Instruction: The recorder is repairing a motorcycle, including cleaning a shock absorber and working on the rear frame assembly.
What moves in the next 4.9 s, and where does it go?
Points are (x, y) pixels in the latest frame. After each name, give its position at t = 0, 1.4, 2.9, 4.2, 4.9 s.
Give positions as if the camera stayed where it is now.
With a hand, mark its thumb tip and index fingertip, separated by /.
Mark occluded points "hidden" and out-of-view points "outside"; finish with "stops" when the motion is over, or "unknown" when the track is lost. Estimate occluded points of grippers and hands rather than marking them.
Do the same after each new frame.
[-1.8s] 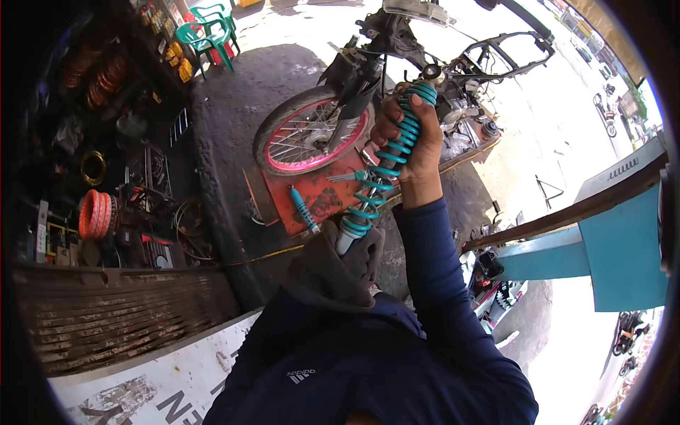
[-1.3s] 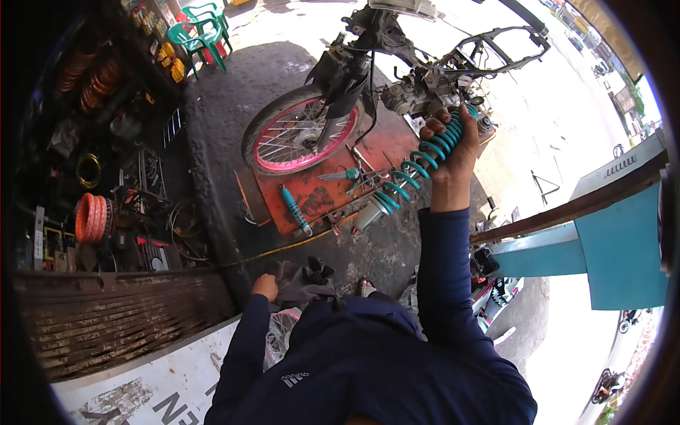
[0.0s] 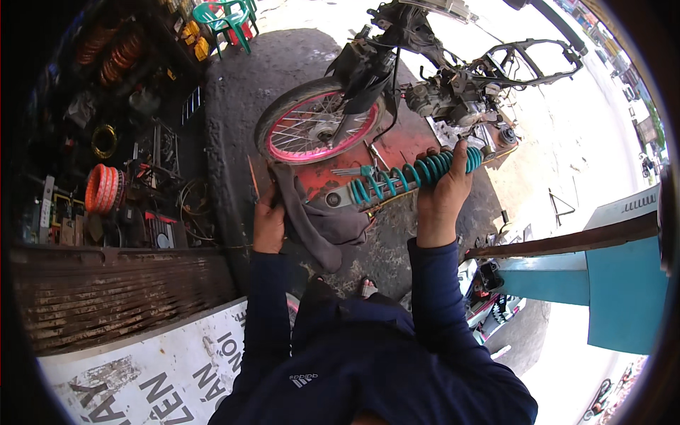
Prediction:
teal coil-spring shock absorber: (406, 178) (452, 227) (551, 122) (518, 176) (517, 116)
left hand: (285, 194)/(289, 184) (408, 254)/(400, 247) (547, 139)/(542, 139) (524, 187)/(518, 185) (532, 128)/(527, 125)
right hand: (464, 143)/(457, 149) (508, 226)/(496, 214) (560, 105)/(562, 112) (547, 156)/(544, 158) (525, 144)/(518, 140)

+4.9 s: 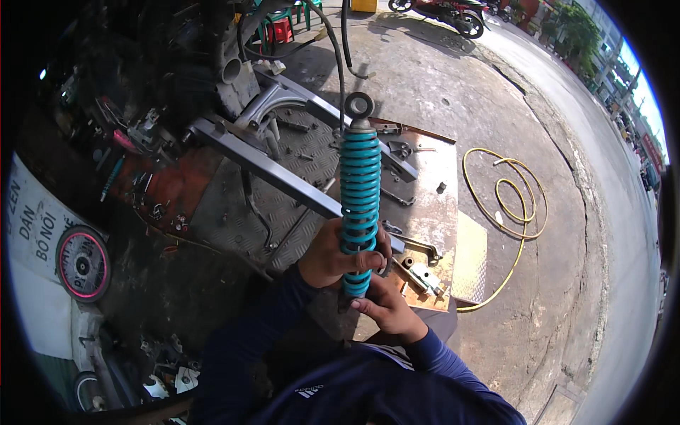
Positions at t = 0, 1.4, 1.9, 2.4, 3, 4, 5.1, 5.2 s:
teal coil-spring shock absorber: (360, 202) (363, 100) (400, 92) (445, 41) (368, 50) (367, 37) (346, 37) (338, 36)
left hand: (384, 265)/(386, 247) outside outside unknown
right hand: (353, 305)/(344, 280) (364, 244)/(374, 190) (356, 217)/(376, 178) (391, 138)/(407, 134) (361, 140)/(380, 130) (390, 141)/(381, 123) (409, 106)/(354, 110) (392, 102)/(341, 112)

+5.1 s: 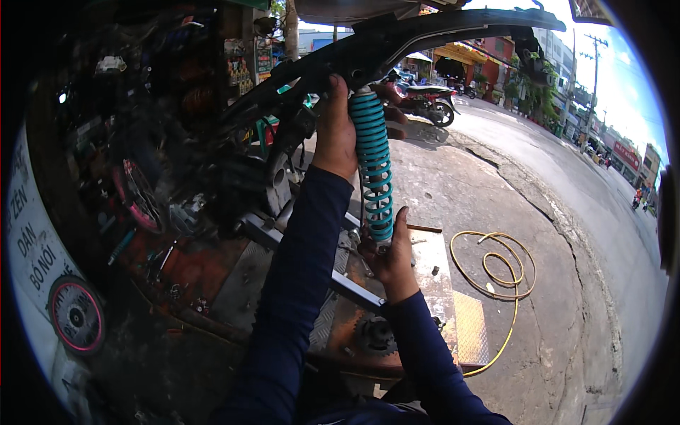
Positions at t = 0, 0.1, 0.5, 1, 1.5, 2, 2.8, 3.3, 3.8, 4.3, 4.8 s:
teal coil-spring shock absorber: (375, 166) (371, 165) (392, 160) (407, 153) (421, 151) (393, 153) (392, 158) (390, 157) (385, 159) (385, 187) (402, 231)
silver bolt with washer: hidden hidden hidden hidden hidden (338, 264) (352, 66) (352, 75) (353, 77) hidden hidden
left hand: (329, 73)/(380, 88) (335, 72)/(385, 91) (338, 72)/(387, 94) (364, 97)/(383, 93) (324, 352)/(325, 348) (325, 281)/(328, 254) (357, 81)/(351, 60) (349, 82)/(343, 69) (336, 78)/(358, 56) (336, 109)/(346, 95) (327, 118)/(346, 104)
right hand: (410, 208)/(373, 215) (399, 207)/(364, 216) (438, 202)/(404, 213) (446, 200)/(419, 205) (437, 202)/(418, 203) (420, 210)/(411, 215) (417, 213)/(410, 214) (419, 212)/(408, 215) (410, 215)/(404, 217) (351, 105)/(334, 87) (328, 97)/(340, 88)

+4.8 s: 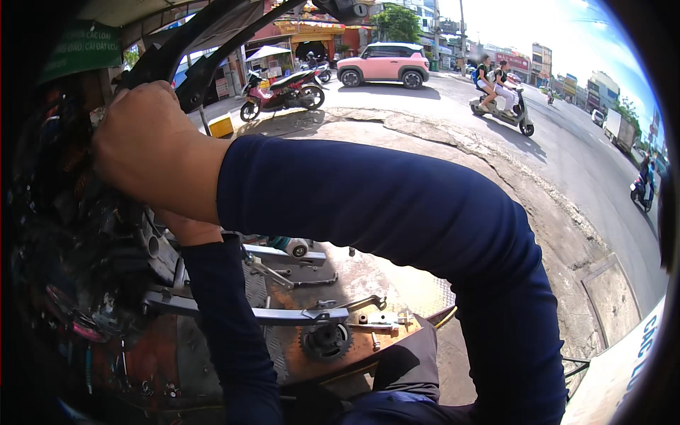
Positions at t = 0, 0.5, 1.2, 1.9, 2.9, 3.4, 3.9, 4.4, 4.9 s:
teal coil-spring shock absorber: (278, 243) (286, 252) (286, 245) (218, 194) stops
silver swingarm: (260, 317) (260, 317) (260, 317) (260, 317) (260, 317) (260, 317) (260, 317) (244, 307) (244, 304)
left hand: (157, 174)/(172, 148) (154, 175)/(170, 149) (155, 172)/(171, 146) (257, 243)/(208, 198) (405, 375)/(398, 365) (363, 371)/(357, 355) (303, 327)/(299, 321) (310, 320)/(306, 314) (312, 315)/(308, 305)
right hand: (134, 163)/(142, 146) (147, 151)/(149, 135) (144, 150)/(147, 132) (143, 127)/(161, 113) (148, 123)/(177, 114) (161, 115)/(185, 111) (211, 199)/(235, 171) (372, 323)/(374, 307) (362, 309)/(363, 299)

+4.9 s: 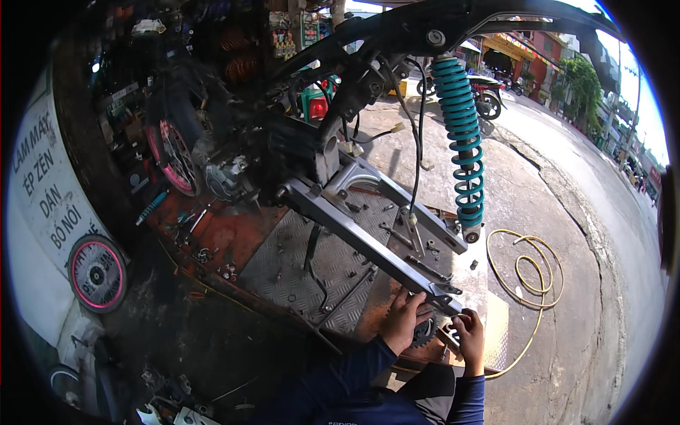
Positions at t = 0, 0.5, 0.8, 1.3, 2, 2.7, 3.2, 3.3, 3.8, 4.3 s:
teal coil-spring shock absorber: (464, 143) (464, 143) (464, 143) (467, 139) (475, 135) (479, 132) (476, 130) (474, 129) stops
silver swingarm: (370, 248) (379, 238) (383, 236) (381, 229) (402, 228) (398, 223) stops
left hand: (422, 295)/(422, 285) (441, 293)/(444, 279) (441, 303)/(444, 286) (500, 210)/(498, 203) (509, 185)/(503, 186) (514, 184)/(510, 188) (514, 190)/(509, 195) (515, 191)/(509, 197) (501, 242)/(495, 219) (503, 240)/(497, 218)
right hand: (456, 319)/(461, 311) (484, 294)/(473, 294) (494, 287)/(483, 290) (512, 273)/(498, 263) (543, 262)/(528, 243) (542, 252)/(530, 248) (538, 255)/(527, 253) (540, 256)/(528, 253) (541, 256)/(525, 242) (540, 256)/(526, 243)

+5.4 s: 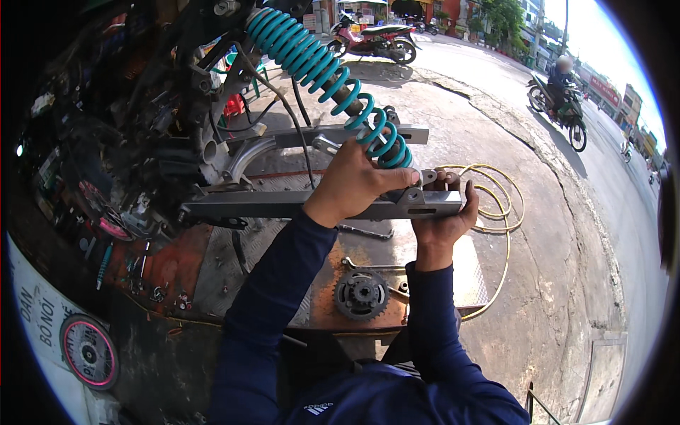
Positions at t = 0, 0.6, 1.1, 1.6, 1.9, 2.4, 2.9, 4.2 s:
teal coil-spring shock absorber: (338, 87) (339, 84) (335, 87) (336, 88) (358, 86) (388, 89) stops
silver swingarm: (301, 204) (296, 199) (305, 200) (305, 202) (289, 199) (309, 194) (327, 193) (299, 199)
steel mounting bolt: hidden hidden hidden hidden (400, 314) (400, 314) (405, 311) (381, 216)
left hand: (419, 178)/(393, 164) (416, 155)/(408, 141) (411, 150)/(404, 143) (414, 153)/(406, 145) (393, 168)/(385, 135) (250, 314)/(249, 311) (292, 305)/(291, 300) (411, 209)/(394, 190)
right hand: (476, 184)/(453, 180) (484, 178)/(456, 171) (487, 183)/(458, 191) (485, 183)/(458, 193) (481, 181)/(456, 178) (482, 187)/(469, 169) (416, 319)/(419, 309) (423, 215)/(424, 201)

